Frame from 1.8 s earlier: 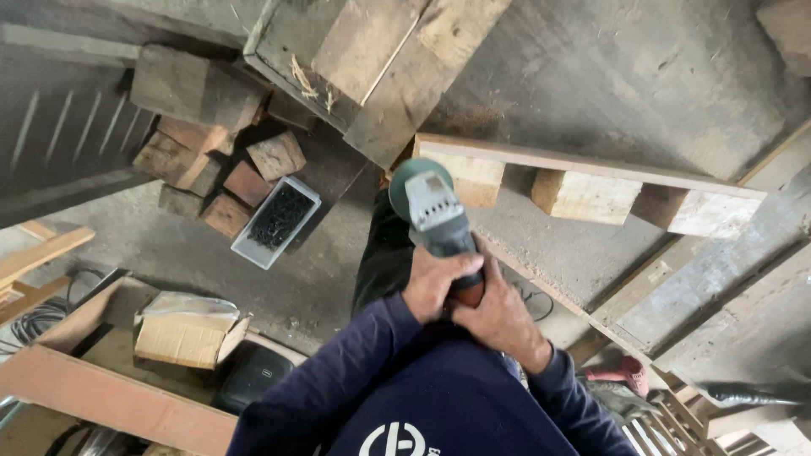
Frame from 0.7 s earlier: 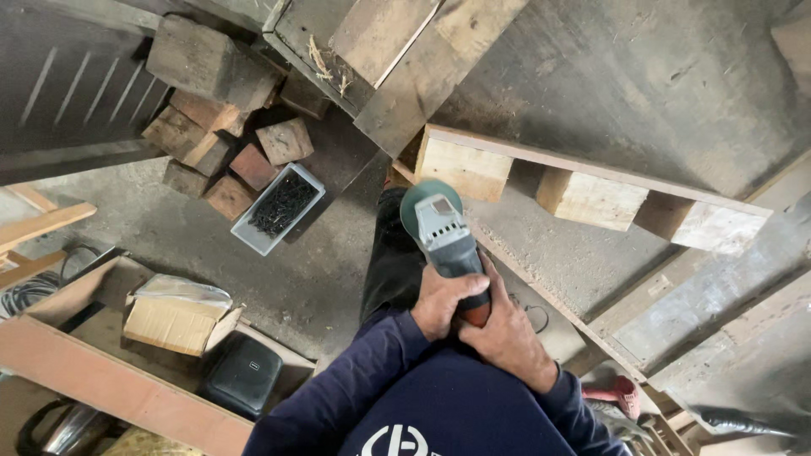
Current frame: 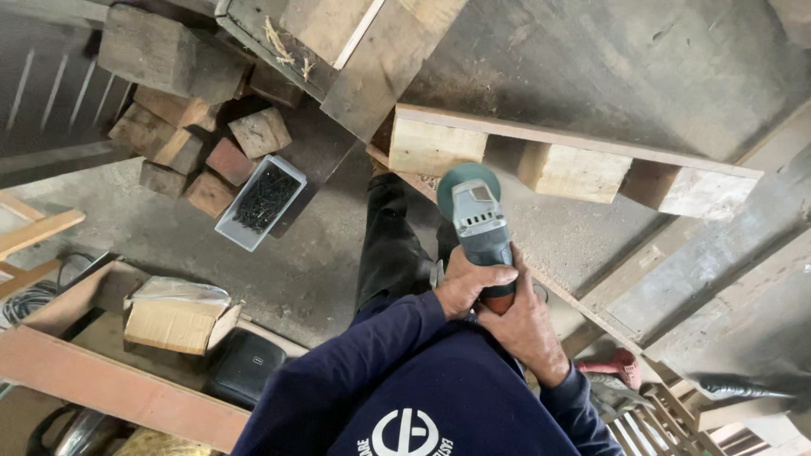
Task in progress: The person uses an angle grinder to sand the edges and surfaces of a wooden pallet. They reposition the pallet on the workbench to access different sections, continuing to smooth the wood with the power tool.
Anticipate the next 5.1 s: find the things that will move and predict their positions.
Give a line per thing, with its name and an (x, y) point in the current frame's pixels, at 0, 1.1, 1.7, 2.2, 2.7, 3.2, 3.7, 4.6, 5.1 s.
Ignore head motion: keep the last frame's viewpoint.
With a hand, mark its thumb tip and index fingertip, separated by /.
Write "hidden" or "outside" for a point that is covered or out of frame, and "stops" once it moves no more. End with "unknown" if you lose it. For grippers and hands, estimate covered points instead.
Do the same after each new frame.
angle grinder with green disc: (483, 237) (496, 208) (488, 205) (475, 227) (488, 220) (487, 246) (424, 229) (494, 244) (470, 238)
left hand: (510, 271)/(507, 252) (523, 259)/(521, 245) (518, 251)/(516, 240) (508, 252)/(505, 238) (516, 267)/(512, 255) (518, 274)/(517, 256) (452, 260)/(448, 233) (517, 283)/(518, 265) (493, 287)/(492, 271)
right hand: (477, 305)/(520, 241) (485, 297)/(527, 234) (482, 290)/(521, 226) (476, 296)/(510, 227) (480, 305)/(518, 246) (478, 309)/(521, 247) (435, 298)/(464, 226) (486, 316)/(532, 256) (459, 323)/(504, 259)

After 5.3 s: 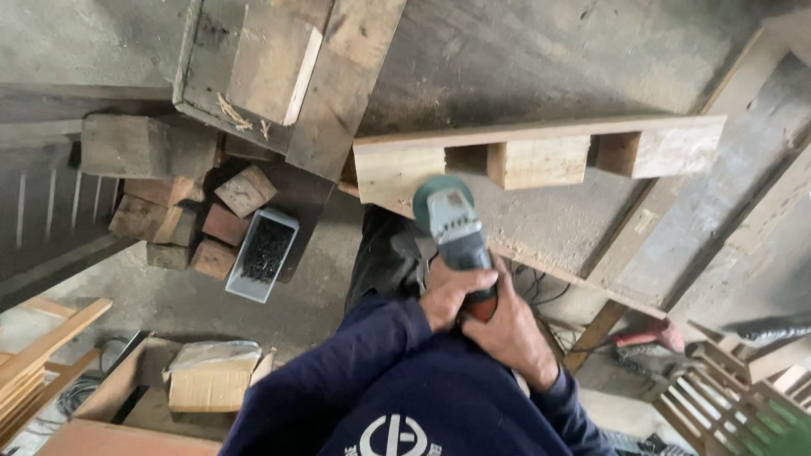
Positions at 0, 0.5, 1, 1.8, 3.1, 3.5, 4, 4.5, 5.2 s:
angle grinder with green disc: (463, 244) (464, 243) (645, 278) (760, 229) (750, 218) (720, 205) (732, 203) (753, 222) (773, 236)
wooden pallet plank with three blocks: (540, 153) (540, 153) (540, 153) (548, 74) (537, 126) (509, 128) (504, 128) (571, 13) (523, 124)
left hand: (493, 270)/(494, 258) (490, 272)/(492, 261) (654, 320)/(651, 280) (622, 31)/(566, 29) (563, 156)/(536, 164) (477, 123)/(498, 135) (476, 131)/(479, 136) outside (604, 104)/(584, 105)
right hand: (467, 316)/(497, 243) (461, 315)/(501, 250) (599, 296)/(632, 274) (735, 255)/(742, 230) (724, 234)/(729, 216) (695, 229)/(706, 203) (703, 228)/(713, 201) (729, 241)/(732, 225) (748, 251)/(747, 239)

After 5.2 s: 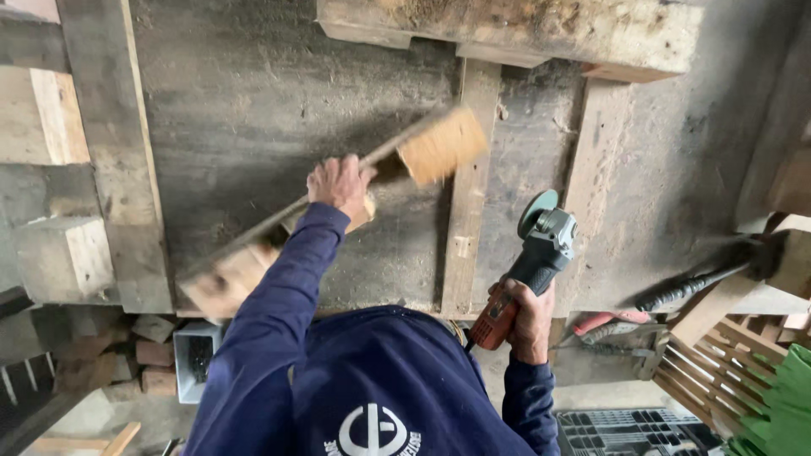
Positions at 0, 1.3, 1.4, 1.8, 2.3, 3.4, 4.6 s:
angle grinder with green disc: (539, 261) (482, 246) (474, 240) (439, 213) (431, 183) (433, 170) (457, 156)
wooden pallet plank with three blocks: (337, 203) (322, 203) (310, 202) stops
left hand: (374, 175)/(358, 182) (357, 158)/(331, 132) (368, 188)/(354, 178) (461, 238)/(462, 224) (453, 204)/(453, 197) (459, 184)/(456, 173) (478, 176)/(480, 169)
right hand: (512, 285)/(524, 267) (458, 273)/(479, 243) (450, 268)/(470, 239) (422, 259)/(453, 211) (426, 244)/(451, 181) (427, 229)/(459, 166) (448, 215)/(484, 161)

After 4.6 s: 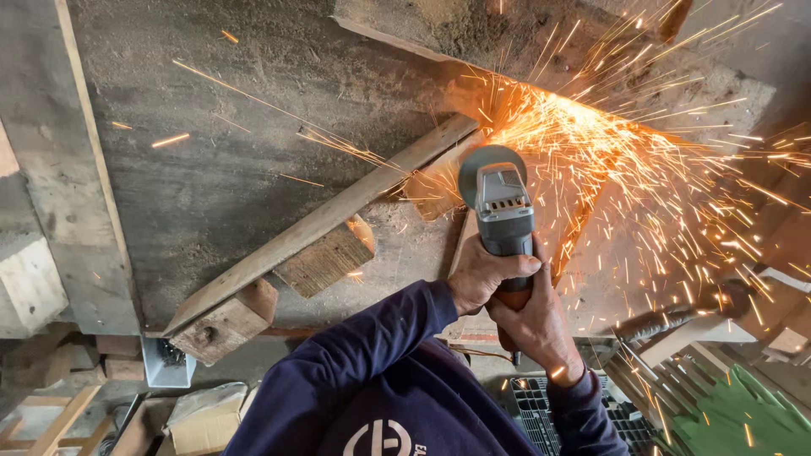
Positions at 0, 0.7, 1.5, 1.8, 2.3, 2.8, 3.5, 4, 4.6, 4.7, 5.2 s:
angle grinder with green disc: (506, 231) (510, 228) (506, 242) (509, 241) (507, 232) (514, 241) (519, 242) (508, 237) (505, 249) (504, 267) (520, 234)
left hand: (533, 267)/(531, 250) (535, 264)/(535, 249) (536, 277)/(537, 263) (537, 277)/(536, 266) (536, 272)/(533, 258) (551, 262)/(549, 253) (554, 269)/(549, 259) (545, 267)/(541, 254) (540, 281)/(538, 270) (542, 281)/(538, 268) (556, 265)/(552, 253)
right hand: (494, 302)/(535, 237) (493, 300)/(536, 231) (496, 313)/(536, 247) (493, 315)/(532, 248) (495, 313)/(530, 241) (516, 315)/(540, 233) (516, 314)/(543, 239) (511, 313)/(533, 240) (502, 325)/(522, 261) (502, 328)/(526, 262) (513, 309)/(541, 237)

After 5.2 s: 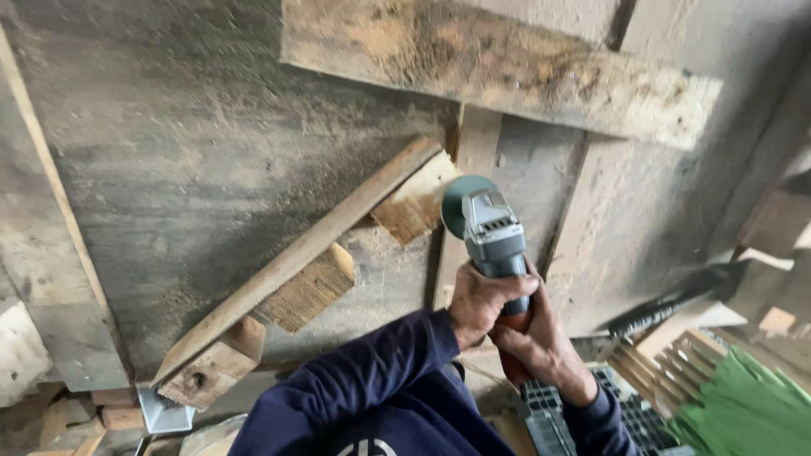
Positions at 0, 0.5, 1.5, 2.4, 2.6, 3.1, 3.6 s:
angle grinder with green disc: (497, 251) (519, 211) (456, 293) (481, 284) (458, 301) (502, 274) (459, 288)
left hand: (532, 279)/(528, 267) (559, 236)/(547, 227) (487, 323)/(479, 302) (506, 321)/(506, 300) (484, 332)/(475, 302) (527, 309)/(526, 284) (488, 318)/(483, 290)
right hand: (495, 326)/(519, 251) (543, 291)/(538, 231) (459, 368)/(478, 288) (475, 350)/(506, 281) (458, 363)/(485, 291) (496, 335)/(527, 269) (468, 356)/(497, 280)

